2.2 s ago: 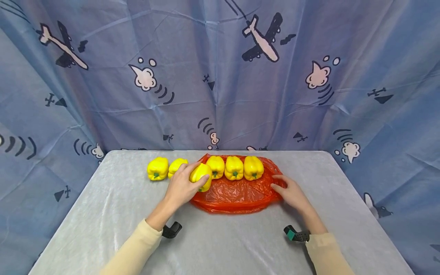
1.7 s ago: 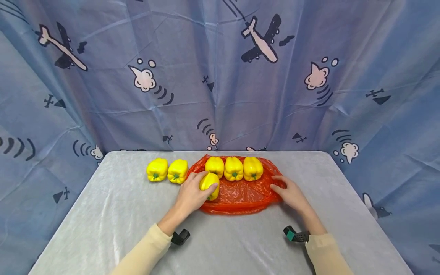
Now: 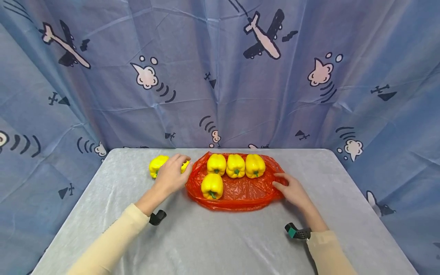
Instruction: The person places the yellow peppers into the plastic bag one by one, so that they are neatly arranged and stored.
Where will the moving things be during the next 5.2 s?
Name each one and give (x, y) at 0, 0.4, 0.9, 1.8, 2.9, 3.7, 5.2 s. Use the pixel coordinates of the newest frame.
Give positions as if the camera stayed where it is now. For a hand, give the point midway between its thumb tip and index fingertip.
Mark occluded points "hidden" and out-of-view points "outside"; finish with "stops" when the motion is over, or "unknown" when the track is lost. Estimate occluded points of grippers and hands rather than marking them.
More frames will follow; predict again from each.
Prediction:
yellow bell pepper: (158, 167) (158, 167) (158, 167) (161, 166) (162, 161) (174, 152) (222, 169)
left hand: (199, 162) (186, 155) (176, 153) (173, 156) (173, 152) (186, 146) (235, 160)

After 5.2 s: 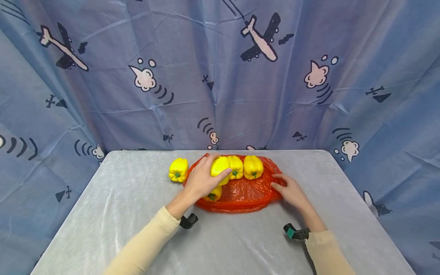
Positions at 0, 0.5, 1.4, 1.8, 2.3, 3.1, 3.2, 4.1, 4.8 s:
yellow bell pepper: (220, 170) (233, 172) (257, 185) stops
left hand: (233, 162) (246, 166) (268, 178) (270, 180) (270, 181) (253, 175) (250, 173) (214, 160) (190, 156)

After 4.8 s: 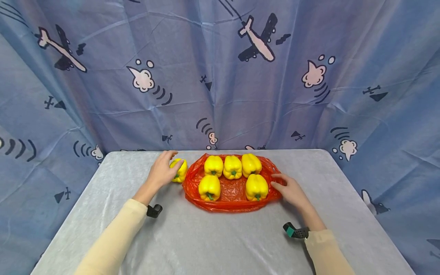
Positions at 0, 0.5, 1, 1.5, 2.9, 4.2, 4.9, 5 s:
yellow bell pepper: (178, 170) (178, 170) (178, 171) (177, 171) (187, 162) (231, 175) (234, 183) (234, 184)
left hand: (189, 157) (187, 160) (189, 162) (188, 162) (198, 155) (243, 170) (246, 178) (245, 179)

